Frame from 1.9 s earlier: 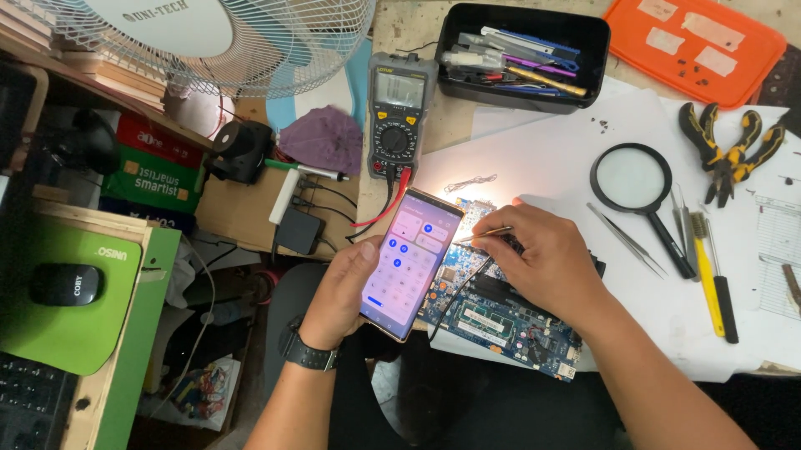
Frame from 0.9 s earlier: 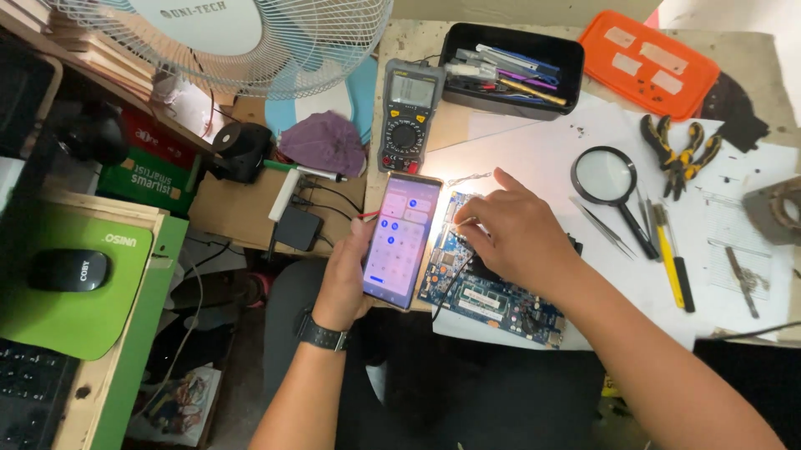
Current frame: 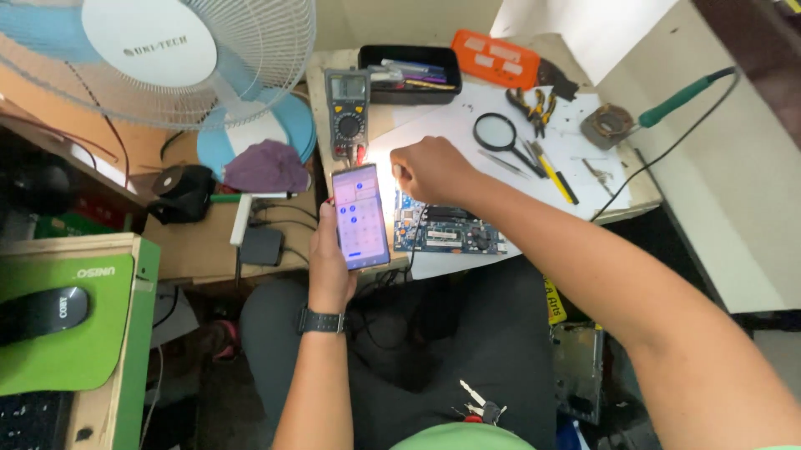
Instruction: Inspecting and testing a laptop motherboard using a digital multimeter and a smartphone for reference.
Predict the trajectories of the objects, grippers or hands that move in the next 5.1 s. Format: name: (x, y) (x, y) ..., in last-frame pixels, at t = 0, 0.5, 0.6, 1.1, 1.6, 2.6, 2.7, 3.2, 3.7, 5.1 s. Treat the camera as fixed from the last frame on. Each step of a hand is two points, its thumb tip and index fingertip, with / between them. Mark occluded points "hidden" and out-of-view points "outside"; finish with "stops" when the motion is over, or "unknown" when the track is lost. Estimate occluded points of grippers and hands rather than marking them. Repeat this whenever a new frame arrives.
smartphone: (360, 217) (352, 235) (347, 247) (332, 311) (338, 308) (353, 294) (354, 294) (355, 288) (360, 251) (374, 228)
silver tweezers: (397, 171) (398, 171) (401, 169) (394, 174) (395, 173) (393, 176) (394, 174) (423, 176) (546, 202) (537, 198)
left hand: (326, 204)/(356, 204) (319, 223)/(352, 228) (313, 237)/(347, 237) (302, 305)/(332, 299) (310, 304)/(340, 300) (325, 288)/(355, 286) (325, 287)/(355, 286) (326, 283)/(353, 281) (332, 236)/(359, 248) (358, 212)/(374, 221)
right hand: (402, 179)/(403, 179) (406, 178)/(396, 176) (408, 179)/(398, 176) (406, 179)/(404, 184) (406, 179)/(403, 183) (403, 181)/(400, 185) (401, 180)/(398, 181) (421, 184)/(420, 186) (532, 204)/(538, 195) (527, 194)/(534, 192)

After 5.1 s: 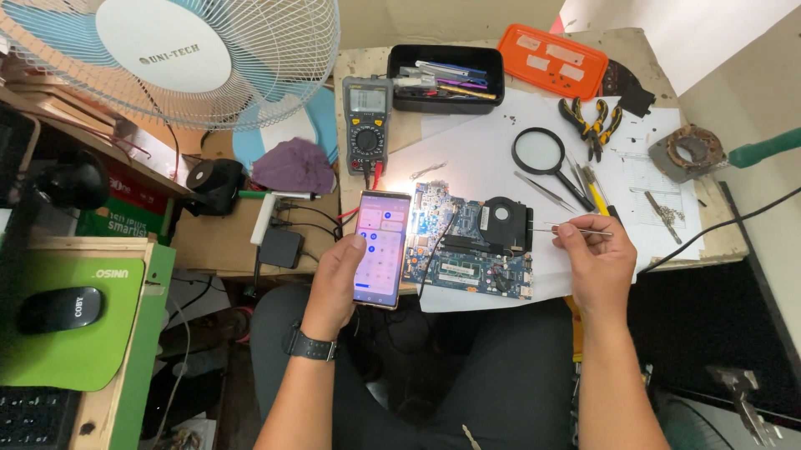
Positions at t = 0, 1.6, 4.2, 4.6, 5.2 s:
silver tweezers: (576, 231) (574, 231) hidden hidden (586, 215)
left hand: (364, 232)/(383, 241) (355, 241)/(374, 230) outside outside (386, 271)/(376, 252)

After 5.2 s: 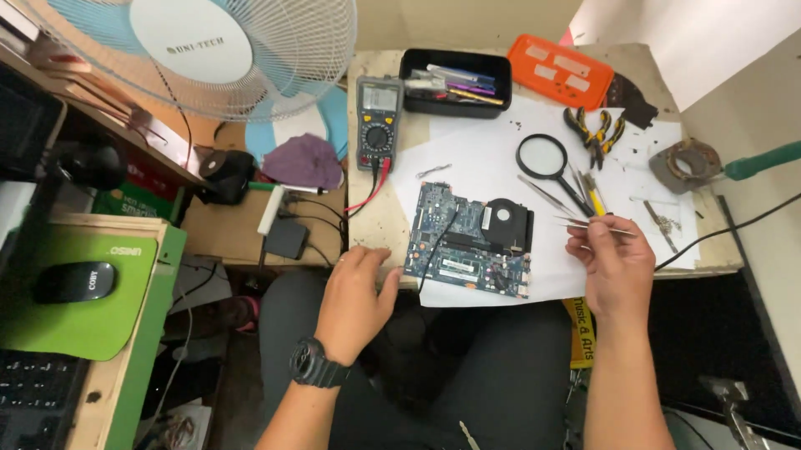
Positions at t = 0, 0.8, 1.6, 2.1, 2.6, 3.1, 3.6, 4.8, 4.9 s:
silver tweezers: (596, 228) (566, 226) (574, 231) stops
left hand: (399, 273)/(389, 254) (428, 304)/(416, 273) (379, 332)/(383, 323) (359, 322)/(363, 310) (359, 322)/(360, 310) (362, 322)/(362, 312) (362, 321)/(362, 312) (356, 320)/(359, 309) (356, 317)/(353, 300)
right hand: (592, 223)/(594, 222) (563, 225)/(566, 223) (576, 236)/(580, 228) (443, 355)/(437, 348) (420, 341)/(415, 337) (422, 340)/(415, 336) (412, 343)/(407, 338) (357, 351)/(353, 345) (364, 340)/(360, 334)

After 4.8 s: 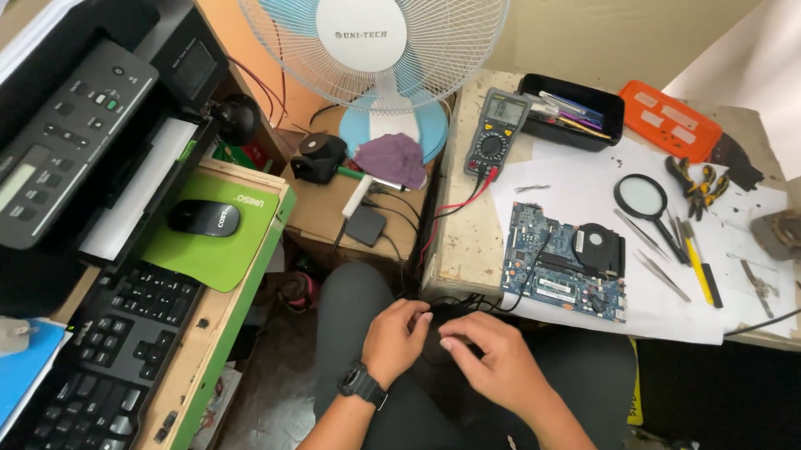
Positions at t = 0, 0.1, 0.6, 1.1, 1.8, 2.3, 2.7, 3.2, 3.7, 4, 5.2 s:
red multimeter probe with lead: (453, 209) (453, 209) (443, 215) (435, 217) (494, 211) (494, 211) (494, 211) (494, 211) (494, 211) (452, 193) (434, 327)
left hand: (428, 315)/(429, 306) (427, 312)/(425, 296) (432, 251)/(434, 241) (414, 237)/(429, 232) (482, 152)/(475, 138) (480, 152)/(472, 140) (482, 150)/(472, 139) (478, 151)/(470, 140) (476, 145)/(459, 139) (445, 198)/(441, 178) (406, 310)/(432, 308)
right hand: (445, 340)/(440, 334) (455, 331)/(449, 325) (451, 336)/(445, 331) (509, 155)/(516, 153) (492, 147)/(500, 142) (513, 146)/(498, 141) (501, 147)/(506, 150) (490, 143)/(495, 152) (500, 165)/(507, 167) (457, 276)/(460, 257) (470, 411)/(458, 384)

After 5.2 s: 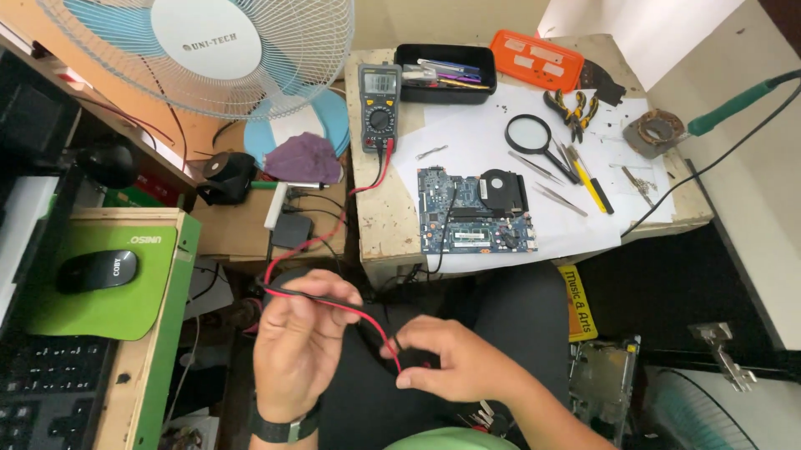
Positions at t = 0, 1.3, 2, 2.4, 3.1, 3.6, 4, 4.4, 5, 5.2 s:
red multimeter probe with lead: (344, 309) (412, 308) (411, 344) (275, 329) (363, 194) (405, 226) (365, 260) (280, 289) (414, 321) (418, 318)
black multimeter probe with lead: (290, 292) (437, 328) (462, 288) (513, 269) (543, 196) (493, 280) (466, 312) (479, 282) (422, 299) (424, 293)
left hand: (303, 301)/(330, 291) (422, 321)/(437, 294) (418, 314)/(435, 316) (255, 293)/(279, 256) (362, 194)/(352, 178) (414, 233)/(417, 212) (378, 268)/(384, 246) (280, 289)/(296, 276) (427, 328)/(429, 342) (432, 323)/(426, 347)
right hand: (398, 376)/(387, 355) (422, 333)/(407, 320) (453, 293)/(441, 281) (499, 271)/(498, 256) (536, 197)/(537, 190) (483, 286)/(475, 283) (469, 295)/(439, 284) (472, 285)/(471, 273) (440, 333)/(416, 314) (431, 330)/(421, 313)

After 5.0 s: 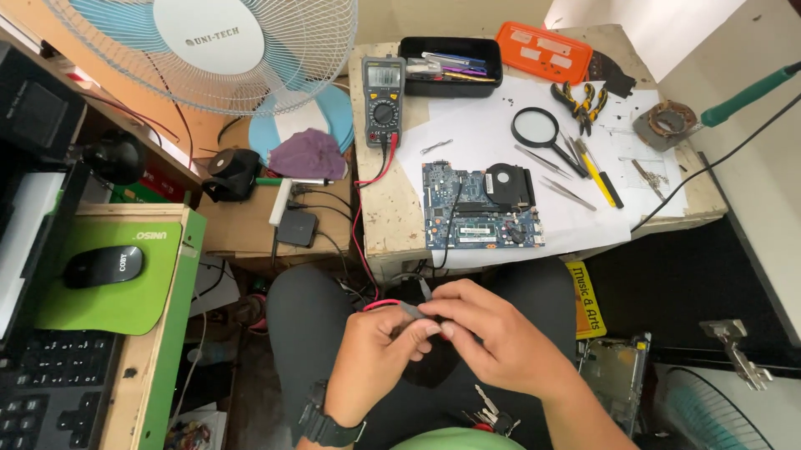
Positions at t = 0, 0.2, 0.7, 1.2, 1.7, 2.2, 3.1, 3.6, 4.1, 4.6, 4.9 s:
red multimeter probe with lead: (419, 315) (423, 311) (413, 339) (447, 308) (567, 200) (553, 187) (537, 206) (535, 205) (531, 205) (489, 220) (477, 213)
black multimeter probe with lead: (427, 292) (430, 287) (410, 307) (391, 271) (381, 217) (390, 233) (400, 234) (406, 231) stops
left hand: (433, 321)/(435, 336) (437, 317)/(431, 341) (408, 309)/(418, 288) (403, 274)/(409, 268) (401, 217)/(402, 210) (410, 234)/(409, 226) (419, 231)/(418, 223) (426, 228)/(422, 220) stops
right hand: (445, 327)/(421, 308) (437, 324)/(426, 307) (430, 319)/(424, 323) (459, 291)/(449, 295) (550, 200)/(561, 198) (549, 186)/(550, 183) (531, 204)/(534, 202) (528, 207)/(531, 204) (522, 207)/(525, 202) (482, 220)/(481, 214) (468, 214)/(466, 209)

